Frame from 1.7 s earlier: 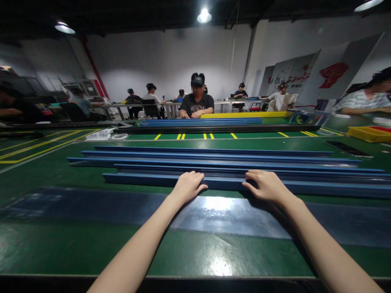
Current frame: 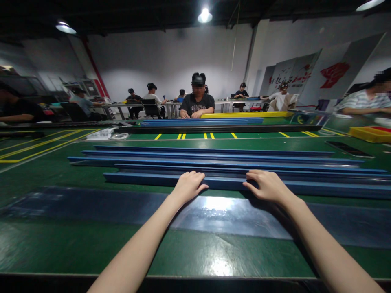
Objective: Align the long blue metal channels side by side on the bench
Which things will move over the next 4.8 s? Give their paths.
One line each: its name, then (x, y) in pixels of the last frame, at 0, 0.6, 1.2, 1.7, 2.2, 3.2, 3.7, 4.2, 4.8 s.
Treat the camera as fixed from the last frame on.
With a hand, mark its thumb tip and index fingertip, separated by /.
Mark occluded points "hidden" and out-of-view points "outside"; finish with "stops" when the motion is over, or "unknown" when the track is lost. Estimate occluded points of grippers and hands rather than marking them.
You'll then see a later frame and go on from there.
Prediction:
long blue metal channel: (245, 181) (245, 181) (245, 181) (256, 181) (260, 182) (259, 183) (256, 181) (246, 180) (244, 179)
left hand: (207, 187)/(202, 183) (207, 187)/(202, 183) (207, 187)/(203, 181) (206, 185)/(200, 179) (207, 183)/(199, 180) (207, 184)/(197, 180) (208, 185)/(198, 180) (197, 185)/(188, 179) (180, 183)/(171, 177)
right hand: (245, 183)/(250, 185) (243, 182)/(249, 185) (233, 182)/(239, 184) (244, 182)/(253, 186) (244, 183)/(252, 185) (239, 182)/(244, 185) (236, 182)/(241, 186) (227, 183)/(234, 187) (198, 182)/(205, 179)

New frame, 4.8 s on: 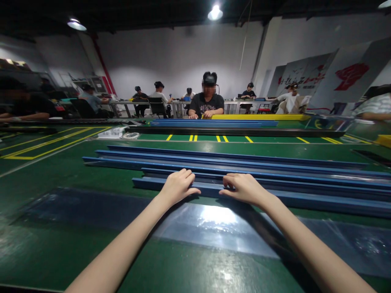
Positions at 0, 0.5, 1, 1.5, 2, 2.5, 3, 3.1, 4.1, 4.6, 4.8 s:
left hand: (201, 192)/(190, 184) (192, 191)/(182, 184) (189, 190)/(180, 184) (189, 189)/(180, 184) (177, 187)/(170, 183) (178, 186)/(169, 183) (180, 188)/(170, 186) (181, 190)/(172, 187) (169, 190)/(162, 187) (164, 190)/(159, 186) (160, 189)/(156, 186)
right hand: (221, 191)/(227, 189) (220, 190)/(229, 190) (207, 190)/(220, 191) (202, 190)/(206, 187) (201, 190)/(207, 188) (201, 189)/(206, 188) (204, 191)/(210, 190) (207, 192)/(212, 192) stops

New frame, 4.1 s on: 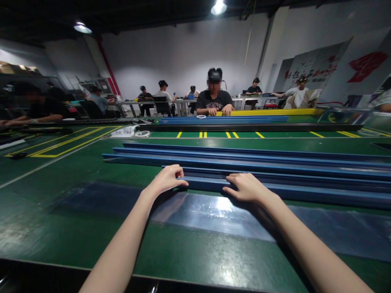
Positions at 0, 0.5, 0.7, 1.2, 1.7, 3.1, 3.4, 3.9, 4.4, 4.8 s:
long blue metal channel: (302, 190) (298, 189) (297, 190) (291, 189) (287, 188) (281, 188) (276, 188) (264, 188) (262, 188) (258, 186)
left hand: (188, 184)/(181, 181) (183, 183)/(178, 180) (179, 183)/(175, 180) (180, 182)/(174, 180) (181, 182)/(174, 181) (177, 186)/(175, 181) (175, 185)/(172, 181) (173, 185)/(169, 182) (175, 185)/(171, 182) (172, 185)/(168, 182)
right hand: (224, 188)/(230, 187) (224, 187)/(232, 188) (224, 187)/(231, 187) (224, 187)/(229, 187) (224, 187)/(229, 187) (217, 186)/(221, 186) (216, 186)/(221, 187) (209, 185)/(217, 187) (202, 185)/(209, 187) (197, 184)/(202, 186)

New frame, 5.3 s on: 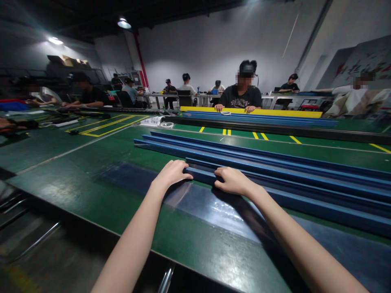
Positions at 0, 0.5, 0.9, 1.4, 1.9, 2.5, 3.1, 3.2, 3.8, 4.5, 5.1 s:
long blue metal channel: (291, 197) (304, 201) (322, 206) (345, 211) (337, 206) (296, 194) (297, 191) (296, 191) (305, 194) (301, 191) (287, 176)
left hand: (192, 177)/(187, 174) (205, 181)/(202, 174) (234, 189)/(229, 182) (282, 201)/(273, 194) (253, 187)/(247, 184) (212, 170)/(209, 171) (272, 193)/(262, 183) (269, 190)/(259, 183) (255, 184)/(245, 179) (247, 166)/(241, 170) (242, 160)/(239, 158)
right hand: (217, 182)/(217, 183) (230, 186)/(229, 185) (264, 193)/(263, 195) (317, 204)/(323, 209) (288, 194)/(293, 197) (321, 201)/(319, 200) (304, 197)/(303, 195) (298, 197)/(297, 195) (350, 207)/(348, 206) (354, 207)/(351, 208) (333, 188)/(330, 190)

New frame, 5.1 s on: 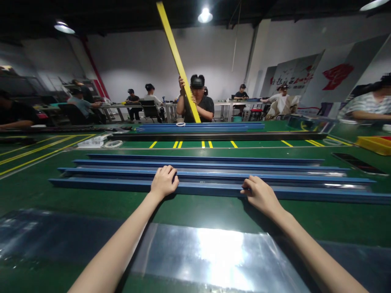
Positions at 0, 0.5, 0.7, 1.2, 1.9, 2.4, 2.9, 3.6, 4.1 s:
long blue metal channel: (211, 186) (209, 179) stops
long blue metal channel: (210, 162) (210, 162) (210, 162) (210, 162) (208, 165) (207, 163) (207, 161) (206, 187) (202, 195)
left hand: (177, 176)/(177, 174) (175, 171)/(176, 168) (175, 171)/(175, 169) (190, 158)/(190, 160) (193, 157)/(191, 164) (191, 149)/(189, 156) (187, 144)/(184, 151) (179, 171)/(176, 181) (176, 179)/(173, 189)
right hand: (245, 189)/(244, 191) (238, 182)/(237, 184) (238, 182)/(237, 184) (227, 161)/(230, 166) (218, 155)/(222, 164) (219, 148)/(224, 158) (225, 143)/(228, 152) (228, 172)/(230, 183) (223, 181)/(226, 191)

